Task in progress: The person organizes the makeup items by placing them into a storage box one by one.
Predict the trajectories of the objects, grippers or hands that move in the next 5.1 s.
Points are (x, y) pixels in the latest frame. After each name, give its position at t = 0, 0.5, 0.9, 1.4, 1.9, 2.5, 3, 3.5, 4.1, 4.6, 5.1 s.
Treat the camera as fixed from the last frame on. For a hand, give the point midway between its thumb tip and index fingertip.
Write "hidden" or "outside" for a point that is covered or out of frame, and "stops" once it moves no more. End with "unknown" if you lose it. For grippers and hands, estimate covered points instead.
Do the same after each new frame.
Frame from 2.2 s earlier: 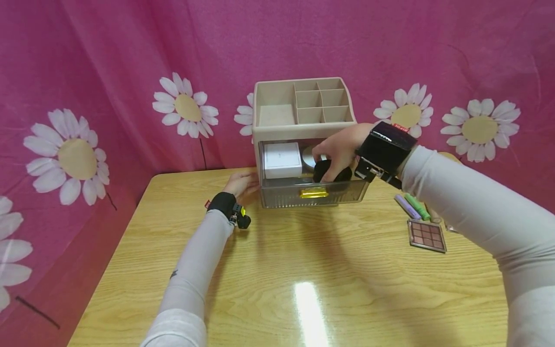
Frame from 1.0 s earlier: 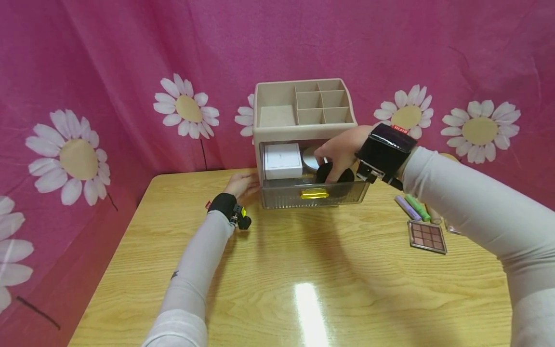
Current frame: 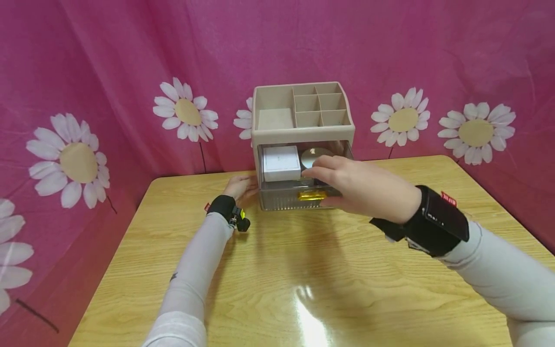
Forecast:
smoky clear drawer with gold handle: (305, 185) (310, 184) (310, 183) (310, 184) (308, 177) (305, 162) (302, 156) stops
right hand: (314, 191) (313, 200) (313, 197) (312, 195) (308, 188) (306, 167) (305, 160) (304, 154) (303, 153) (301, 164) (298, 179)

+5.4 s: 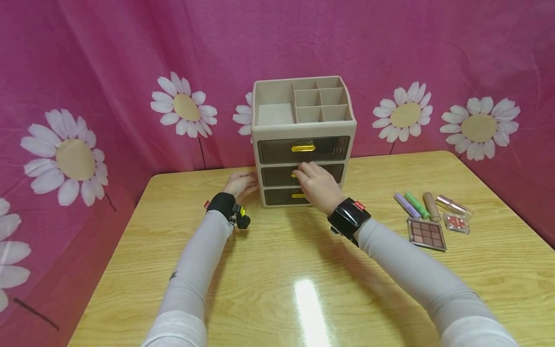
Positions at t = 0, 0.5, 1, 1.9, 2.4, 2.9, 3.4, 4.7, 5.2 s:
smoky clear drawer with gold handle: (301, 175) (301, 175) (302, 180) (305, 195) (306, 201) stops
right hand: (301, 175) (301, 175) (302, 181) (302, 207) (303, 214) (304, 215) (302, 220) (405, 213) (411, 231)

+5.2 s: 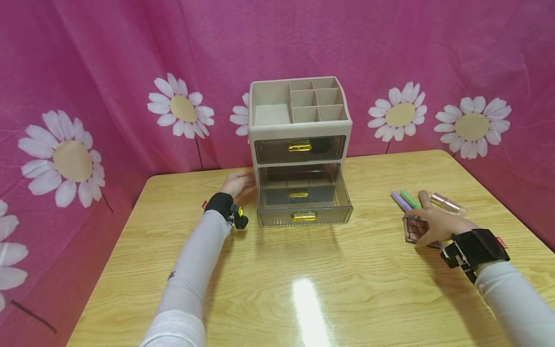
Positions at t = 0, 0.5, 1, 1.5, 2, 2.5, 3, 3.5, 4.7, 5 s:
square eyeshadow palette: (420, 231) (419, 231) (419, 230) (418, 222) (398, 184) (351, 171) (304, 179) (283, 188) (278, 197) (278, 197)
right hand: (407, 229) (408, 228) (407, 227) (406, 219) (388, 185) (345, 172) (300, 178) (280, 187) (276, 196) (275, 195)

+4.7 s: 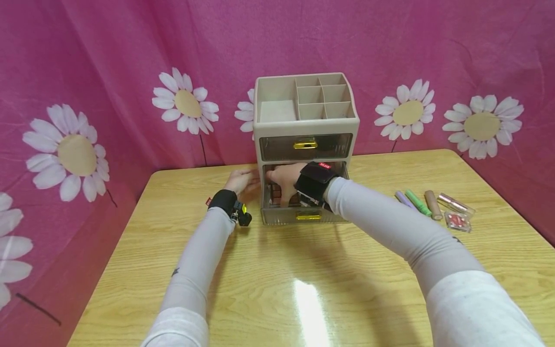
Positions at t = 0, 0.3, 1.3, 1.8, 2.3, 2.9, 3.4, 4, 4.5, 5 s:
right hand: (280, 194) (279, 193) (288, 185) (332, 190) (405, 175) (449, 201) (449, 216) stops

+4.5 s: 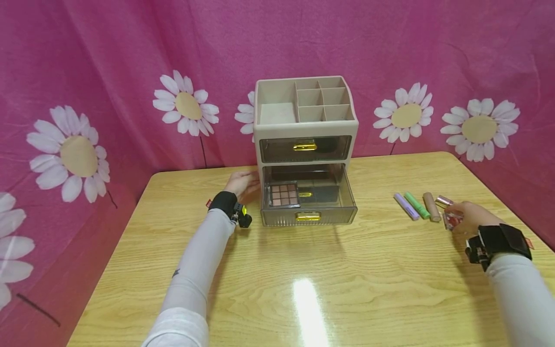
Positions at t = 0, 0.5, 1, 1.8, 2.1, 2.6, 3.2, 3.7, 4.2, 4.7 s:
small clear blush compact: (454, 221) (454, 221) (456, 219) (400, 164) (371, 157) (326, 169) (316, 186) (314, 195) stops
right hand: (447, 221) (447, 220) (448, 218) (391, 168) (364, 163) (325, 172) (317, 186) (316, 187) (315, 192) (310, 191)

